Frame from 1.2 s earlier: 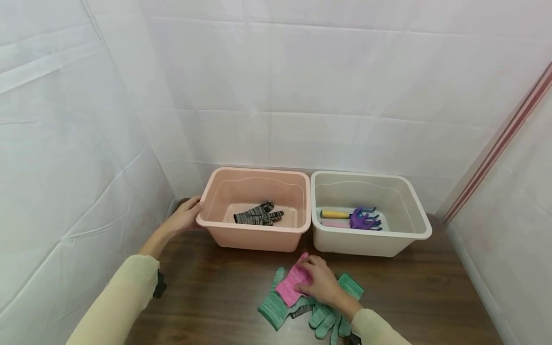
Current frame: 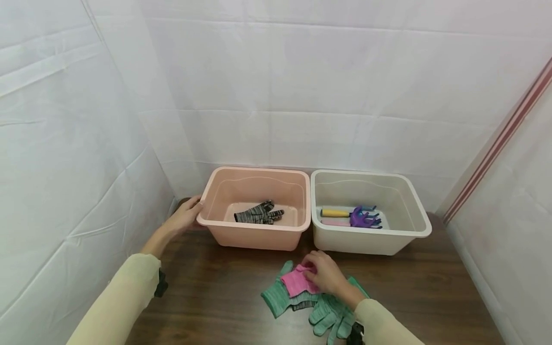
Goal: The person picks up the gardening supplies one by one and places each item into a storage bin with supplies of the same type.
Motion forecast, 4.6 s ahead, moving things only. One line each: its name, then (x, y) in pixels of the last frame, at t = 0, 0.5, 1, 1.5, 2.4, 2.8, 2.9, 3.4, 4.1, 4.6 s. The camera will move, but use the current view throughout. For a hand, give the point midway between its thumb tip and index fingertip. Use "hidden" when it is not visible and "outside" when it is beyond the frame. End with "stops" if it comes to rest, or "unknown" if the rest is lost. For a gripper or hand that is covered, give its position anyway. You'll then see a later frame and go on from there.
pink glove: (300, 282) (303, 278) (306, 275) (303, 274) (304, 267) (305, 264) (306, 263) (295, 261) (291, 245) (284, 226)
right hand: (296, 265) (299, 259) (301, 254) (299, 264) (302, 268) (300, 259) (299, 257) (291, 252) (286, 236) (283, 218)

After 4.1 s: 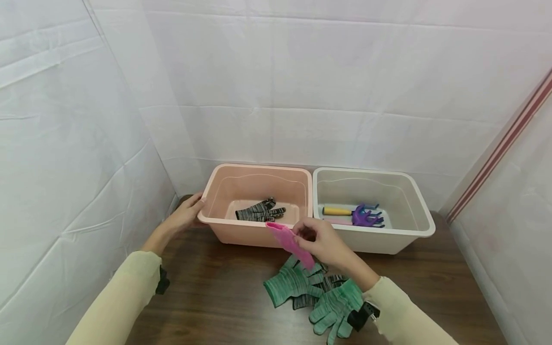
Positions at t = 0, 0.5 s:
pink glove: (292, 243) (286, 225)
right hand: (287, 234) (284, 216)

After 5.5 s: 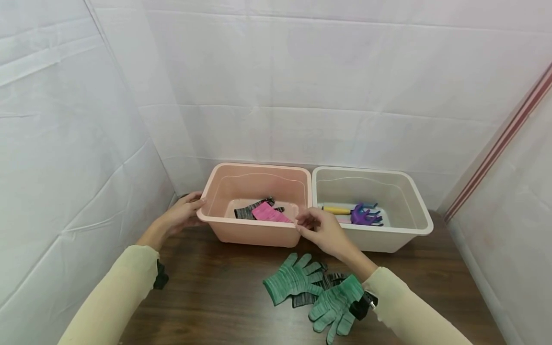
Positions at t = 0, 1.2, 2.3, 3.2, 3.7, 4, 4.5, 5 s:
green knit glove: (292, 280) (292, 280) (287, 280) (287, 280) (285, 277) (285, 273) (286, 268) (286, 266)
right hand: (290, 222) (289, 248) (280, 268) (279, 271) (280, 268) (280, 266) (283, 262) (286, 261)

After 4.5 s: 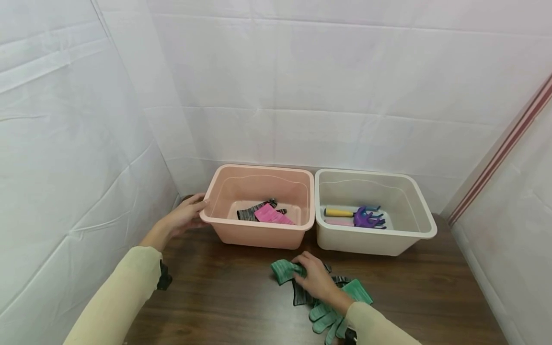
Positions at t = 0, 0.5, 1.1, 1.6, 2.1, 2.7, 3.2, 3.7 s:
green knit glove: (288, 270) (289, 268) (285, 271) (281, 269) (279, 267) (276, 258) (280, 241) (280, 236)
right hand: (286, 264) (288, 262) (285, 264) (282, 262) (281, 259) (279, 251) (284, 236) (284, 229)

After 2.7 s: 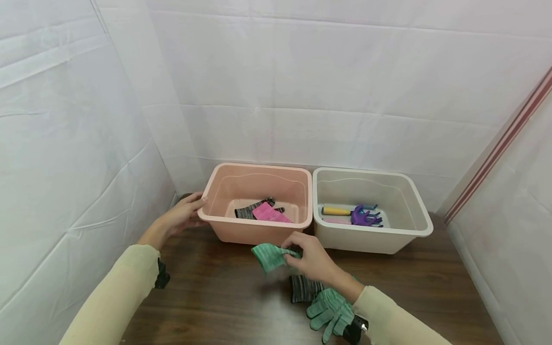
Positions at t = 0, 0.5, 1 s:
green knit glove: (274, 256) (278, 239) (278, 234)
right hand: (277, 249) (282, 235) (283, 228)

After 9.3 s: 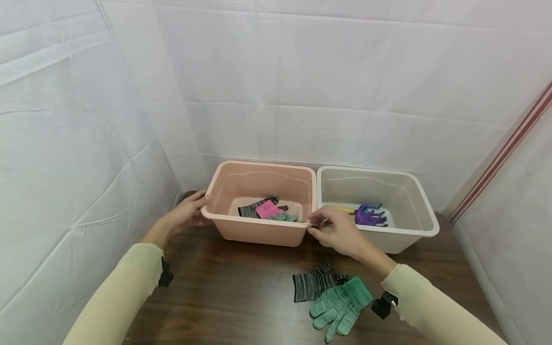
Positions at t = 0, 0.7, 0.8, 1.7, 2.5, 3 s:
right hand: (302, 223) (304, 248) (304, 251) (308, 261) (303, 273) (305, 269)

